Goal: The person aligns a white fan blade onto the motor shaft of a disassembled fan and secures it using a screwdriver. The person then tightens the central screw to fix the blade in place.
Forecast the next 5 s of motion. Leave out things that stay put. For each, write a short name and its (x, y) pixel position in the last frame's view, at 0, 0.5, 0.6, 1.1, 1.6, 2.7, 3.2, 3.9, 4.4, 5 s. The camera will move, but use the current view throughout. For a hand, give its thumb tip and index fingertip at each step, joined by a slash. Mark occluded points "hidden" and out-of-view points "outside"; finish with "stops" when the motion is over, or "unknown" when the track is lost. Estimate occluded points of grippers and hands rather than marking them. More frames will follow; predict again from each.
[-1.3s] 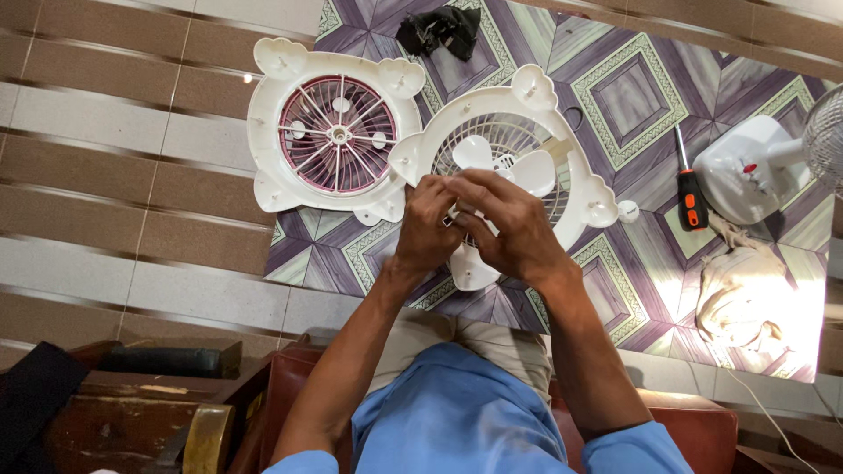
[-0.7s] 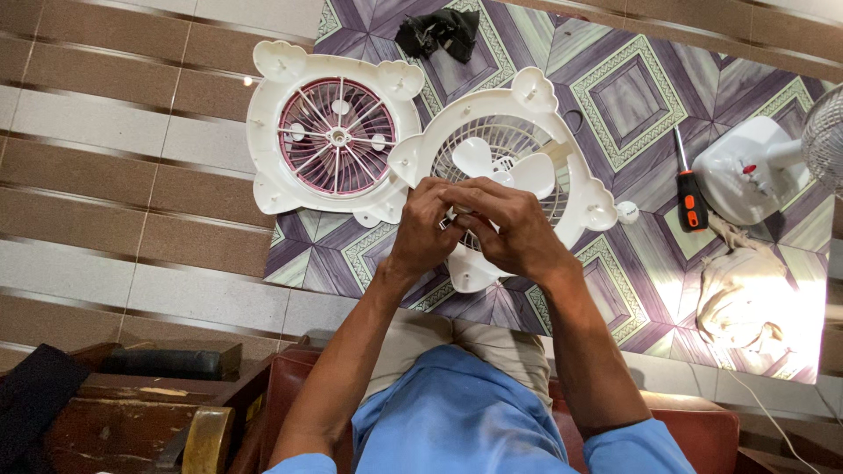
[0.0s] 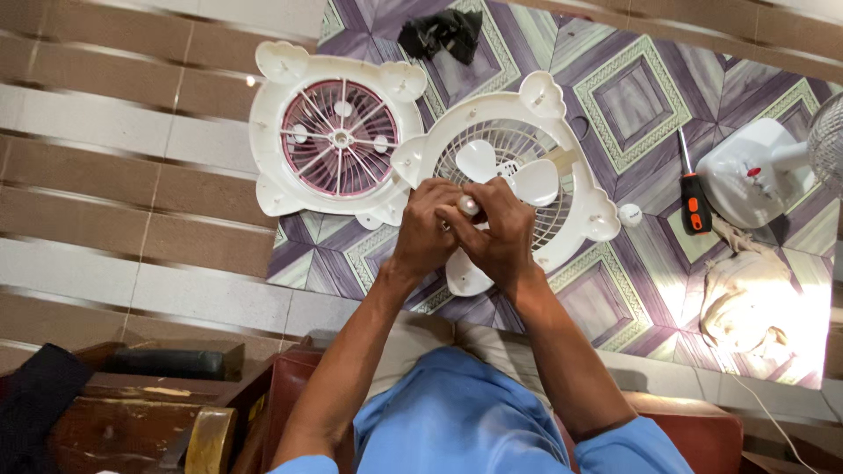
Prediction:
left hand: (470, 211)/(470, 201) (466, 217)/(471, 198) (464, 218)/(472, 198) (468, 220)/(473, 201) (463, 218)/(469, 201) (449, 202)/(448, 168) (436, 205)/(430, 184) (436, 201)/(429, 183) (437, 204)/(430, 186) (438, 205)/(433, 190)
right hand: (442, 209)/(457, 183) (451, 206)/(466, 181) (452, 214)/(463, 186) (450, 211)/(465, 189) (453, 212)/(459, 185) (474, 202)/(468, 173) (463, 210)/(471, 187) (466, 210)/(463, 183) (465, 207)/(464, 182) (459, 207)/(466, 185)

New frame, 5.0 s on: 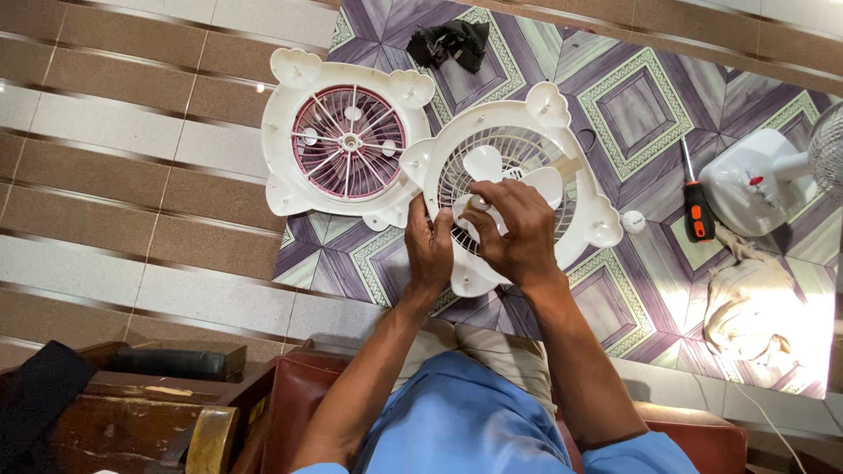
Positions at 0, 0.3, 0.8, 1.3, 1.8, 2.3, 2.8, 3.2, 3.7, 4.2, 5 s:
right hand: (465, 209)/(472, 188) (468, 211)/(472, 181) (463, 207)/(471, 186) (463, 211)/(455, 187) (465, 212)/(460, 187) (463, 204)/(462, 179) (463, 201)/(464, 176) (466, 205)/(465, 184) (469, 215)/(463, 189) (476, 208)/(471, 184) (479, 205)/(476, 181)

